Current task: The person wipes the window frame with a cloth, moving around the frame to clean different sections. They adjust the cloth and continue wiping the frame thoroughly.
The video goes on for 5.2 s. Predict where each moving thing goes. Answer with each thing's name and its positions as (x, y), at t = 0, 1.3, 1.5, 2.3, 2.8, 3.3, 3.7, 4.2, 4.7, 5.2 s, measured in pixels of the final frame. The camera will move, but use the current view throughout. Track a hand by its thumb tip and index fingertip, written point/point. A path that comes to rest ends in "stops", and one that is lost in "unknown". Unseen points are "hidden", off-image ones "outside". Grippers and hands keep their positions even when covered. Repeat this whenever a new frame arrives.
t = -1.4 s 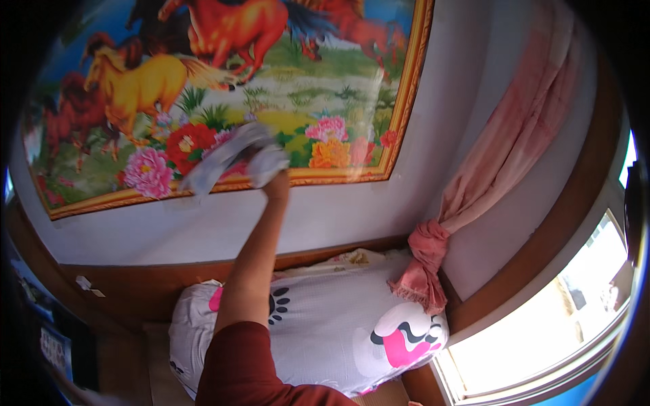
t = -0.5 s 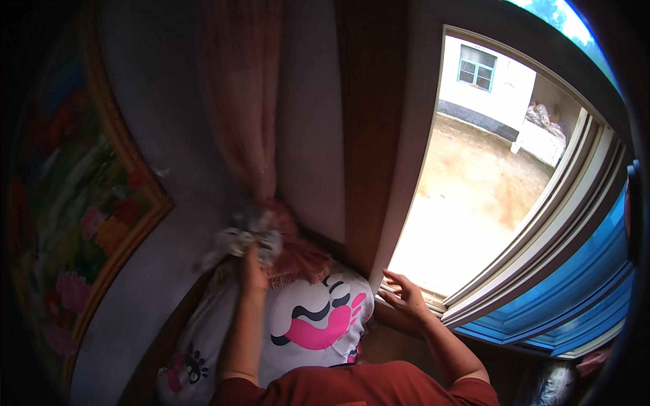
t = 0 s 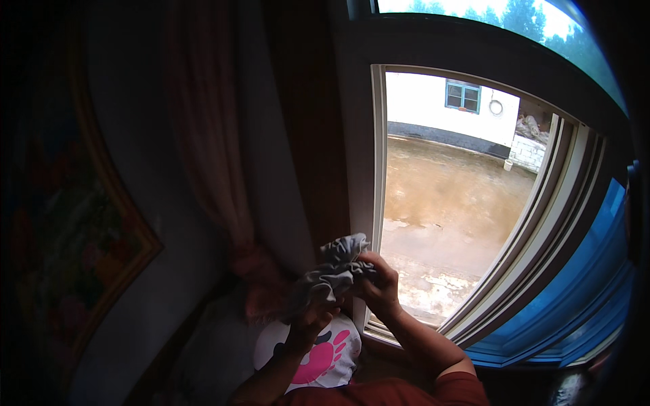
grey cleaning cloth: (333, 270) (344, 214) (351, 275) (312, 132) (323, 163) (301, 49) (323, 175) (316, 91) (332, 182) (339, 259)
left hand: (331, 314)/(331, 288) (326, 359)/(325, 349) (324, 350)/(318, 335) (294, 135)/(286, 121) (327, 172)/(312, 155) (308, 54)/(285, 32) (325, 180)/(316, 164) (315, 102)/(301, 77) (333, 182)/(319, 167) (341, 258)/(331, 250)
right hand: (355, 278)/(356, 260) (353, 239)/(348, 224) (355, 285)/(354, 273) (432, 309)/(432, 292) (436, 322)/(432, 314) (432, 319)/(428, 313) (423, 318)/(418, 312) (423, 325)/(419, 319) (420, 330)/(415, 324) (436, 345)/(432, 340)

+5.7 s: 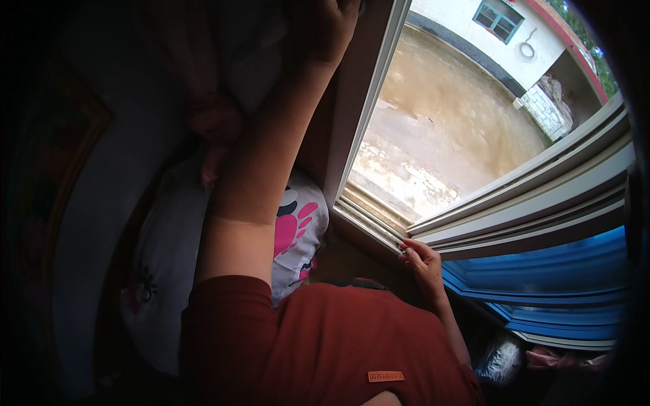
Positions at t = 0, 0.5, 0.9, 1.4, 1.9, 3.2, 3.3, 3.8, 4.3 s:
grey cleaning cloth: (333, 76) (348, 26) outside hidden outside hidden hidden hidden hidden
left hand: outside (352, 22)/(338, 7) (356, 1)/outside unknown
right hand: (408, 249)/(404, 241) (411, 247)/(408, 239) (399, 238)/(395, 232) (394, 223)/(390, 216) (392, 224)/(387, 216) (421, 232)/(416, 225) (414, 230)/(410, 222) (410, 228)/(406, 220) (402, 217)/(398, 208)

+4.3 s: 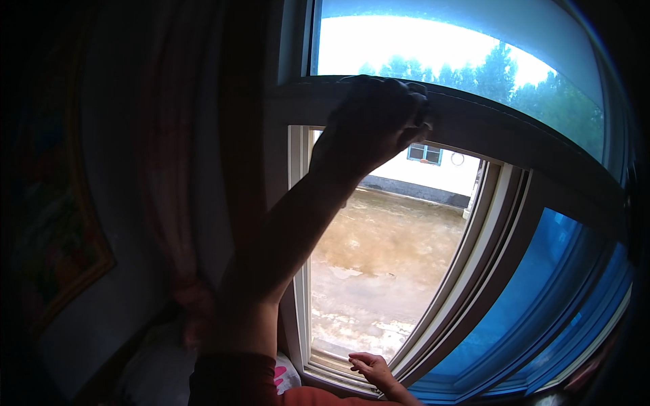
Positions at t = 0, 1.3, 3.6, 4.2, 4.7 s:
grey cleaning cloth: (391, 96) (277, 297) (303, 176) (296, 275) (280, 154)
left hand: (420, 130)/(417, 109) (269, 279)/(262, 265) (242, 377)/(246, 376) (249, 380)/(252, 379) (245, 386)/(249, 384)
right hand: (352, 361)/(349, 356) (304, 329)/(292, 328) (299, 171)/(324, 151) (290, 274)/(300, 268) (280, 143)/(295, 138)

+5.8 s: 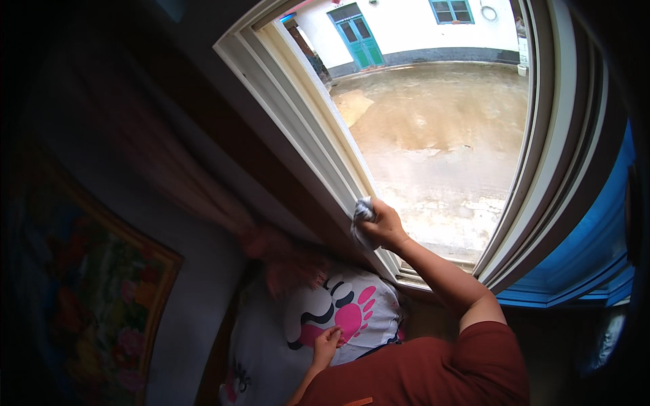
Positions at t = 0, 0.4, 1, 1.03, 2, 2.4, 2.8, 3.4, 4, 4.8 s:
grey cleaning cloth: (363, 216) (250, 53) (343, 184) (349, 192) (413, 242) (376, 267) (269, 169) (245, 102) (234, 91) (329, 205)
left hand: (340, 331)/(342, 326) (343, 326)/(345, 321) (353, 321)/(354, 316) (354, 321)/(355, 316) (418, 295)/(408, 263) (379, 271)/(367, 249) (266, 177)/(239, 161) (233, 84)/(196, 81) (230, 76)/(183, 76) (322, 193)/(297, 180)
right hand: (356, 218)/(360, 206) (246, 54)/(264, 37) (334, 186)/(347, 179) (339, 192)/(352, 185) (424, 218)/(417, 222) (393, 269)/(378, 264) outside unknown

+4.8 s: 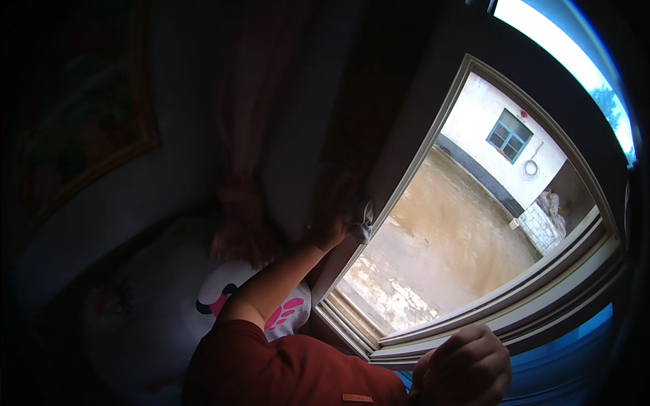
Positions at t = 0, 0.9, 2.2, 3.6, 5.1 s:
grey cleaning cloth: (361, 218) (340, 260) (337, 259) (314, 247) (297, 259)
left hand: (360, 203)/(355, 177) (338, 249)/(328, 232) (329, 256)/(318, 241) (315, 254)/(312, 239) (299, 250)/(296, 243)
right hand: outside (411, 308)/(406, 303) (395, 308)/(389, 308) (378, 303)/(373, 305) (359, 295)/(354, 297)

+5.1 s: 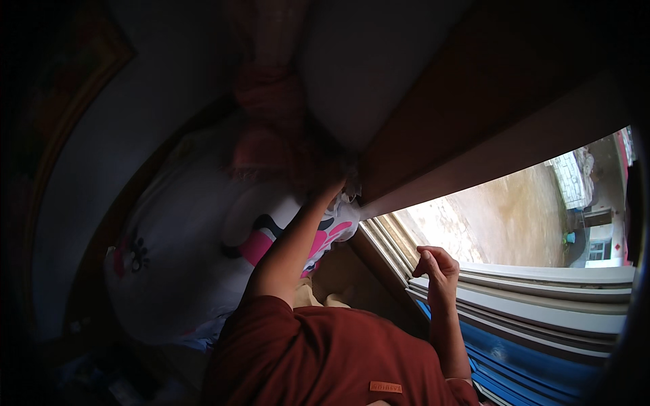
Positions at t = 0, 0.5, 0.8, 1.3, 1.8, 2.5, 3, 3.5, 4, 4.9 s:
grey cleaning cloth: (347, 183) (319, 190) (324, 157) (343, 193) (389, 192) (385, 202) (421, 185) (476, 151) hidden hidden
left hand: (349, 173)/(346, 163) (297, 160)/(303, 152) (321, 139)/(320, 135) (339, 174)/(335, 167) (391, 191)/(392, 181) (385, 201)/(384, 190) (419, 192)/(418, 174) (473, 155)/(493, 139) unknown
right hand: (425, 252)/(418, 251) (426, 255)/(419, 254) (429, 261)/(424, 258) (426, 259)/(420, 257) (423, 264)/(416, 262) (415, 266)/(409, 266) (415, 268)/(409, 270) (426, 268)/(420, 268) (450, 280)/(443, 276) (553, 330)/(556, 321)

